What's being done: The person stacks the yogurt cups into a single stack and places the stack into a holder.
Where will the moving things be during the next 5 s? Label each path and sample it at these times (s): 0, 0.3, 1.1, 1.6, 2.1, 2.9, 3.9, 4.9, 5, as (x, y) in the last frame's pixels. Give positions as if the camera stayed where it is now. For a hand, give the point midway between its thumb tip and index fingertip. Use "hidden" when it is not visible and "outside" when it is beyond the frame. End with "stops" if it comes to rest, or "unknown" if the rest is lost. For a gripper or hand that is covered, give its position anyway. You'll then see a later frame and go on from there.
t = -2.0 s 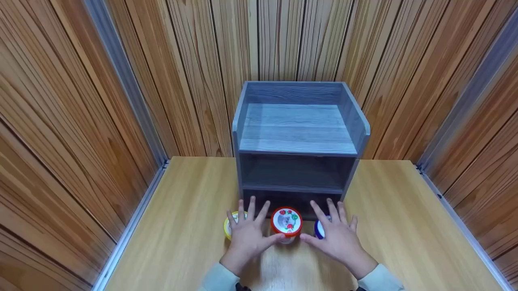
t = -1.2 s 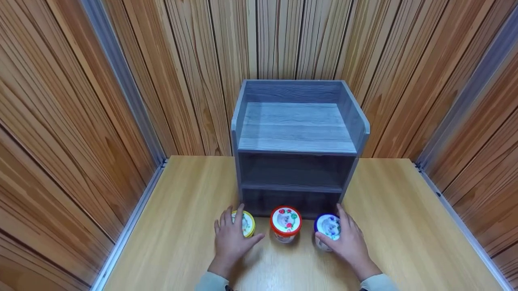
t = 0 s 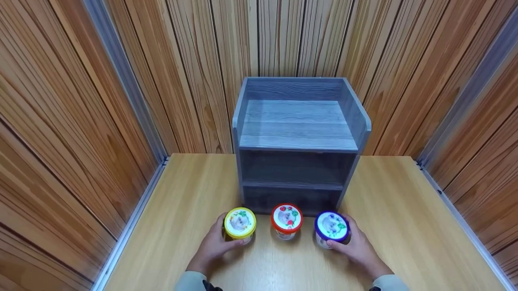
yellow-lidded yogurt cup: (240, 226) (242, 226) (253, 232) (258, 234) stops
purple-lidded yogurt cup: (331, 229) (332, 229) (330, 230) (330, 224) (327, 214) (314, 213) (294, 214) (282, 215) (282, 215)
left hand: (240, 225) (241, 225) (251, 230) stops
right hand: (339, 227) (340, 227) (338, 227) (338, 220) (334, 211) (320, 209) (303, 211) (291, 211) (290, 211)

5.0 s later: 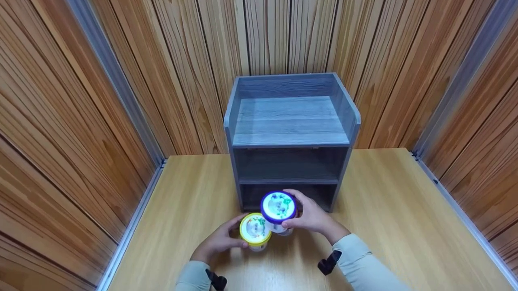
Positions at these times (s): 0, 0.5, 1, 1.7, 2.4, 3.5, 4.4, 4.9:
purple-lidded yogurt cup: (278, 211) (272, 212) (266, 214) (259, 215) (254, 218) stops
right hand: (286, 207) (280, 209) (274, 211) (267, 212) (261, 214) (271, 207) (290, 210) (292, 211)

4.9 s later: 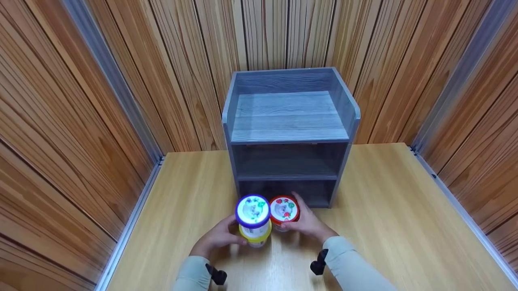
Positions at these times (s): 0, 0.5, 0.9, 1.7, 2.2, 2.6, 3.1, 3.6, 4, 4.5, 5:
red-lidded strawberry yogurt cup: (284, 213) (283, 212) (284, 212) (287, 210) (289, 208) (291, 206) (293, 201) (293, 198) (292, 196) (287, 195) (285, 193)
right hand: (291, 207) (289, 210) (289, 210) (292, 207) (294, 204) (295, 202) (297, 197) (297, 193) (297, 191) (294, 190) (293, 188)

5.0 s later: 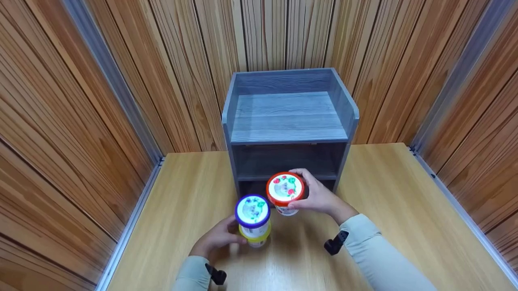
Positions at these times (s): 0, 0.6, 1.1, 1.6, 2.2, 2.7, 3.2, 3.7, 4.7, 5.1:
red-lidded strawberry yogurt cup: (285, 192) (283, 189) (282, 188) (276, 188) (268, 189) (262, 189) (256, 191) (253, 194) stops
right hand: (293, 188) (291, 183) (289, 182) (283, 182) (275, 183) (269, 183) (264, 185) (260, 188) (257, 191) (258, 192)

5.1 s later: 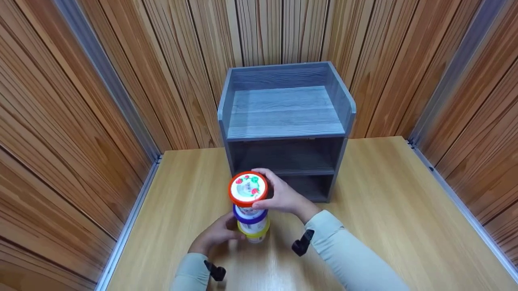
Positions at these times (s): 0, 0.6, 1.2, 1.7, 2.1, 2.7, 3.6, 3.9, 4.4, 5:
yellow-lidded yogurt cup: (254, 233) (255, 233) (257, 233) (257, 233) (257, 233) (258, 233) (258, 233) (257, 231) (257, 228) (257, 221)
purple-lidded yogurt cup: (252, 219) (252, 219) (255, 219) (255, 219) (255, 219) (254, 219) (254, 219) (254, 216) (254, 213) (252, 204)
red-lidded strawberry yogurt cup: (248, 193) (250, 194) (252, 194) (253, 193) (253, 193) (254, 194) (254, 193) (253, 190) (254, 185) (252, 175)
left hand: (251, 221) (252, 222) (254, 221) (256, 222) (256, 223) (257, 222) (257, 222) (257, 221) (256, 218) (255, 210)
right hand: (255, 188) (262, 185) (273, 184) (287, 169) (304, 151) (335, 109) (347, 101) (343, 104) (341, 108) (340, 108)

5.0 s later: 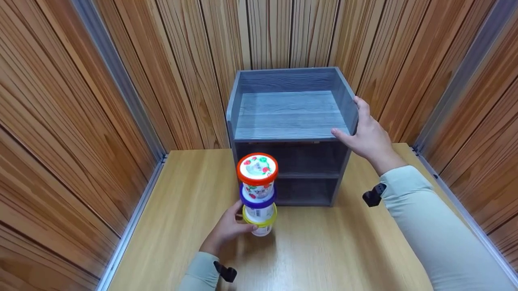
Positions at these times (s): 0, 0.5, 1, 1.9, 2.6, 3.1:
yellow-lidded yogurt cup: (261, 222) (260, 215) (261, 206) (260, 189) (263, 175) (264, 167)
purple-lidded yogurt cup: (258, 205) (258, 197) (259, 186) (257, 166) (260, 149) (262, 139)
red-lidded strawberry yogurt cup: (257, 176) (257, 168) (257, 155) (255, 131) (257, 112) (259, 100)
left hand: (259, 211) (259, 203) (260, 194) (259, 178) (261, 163) (263, 154)

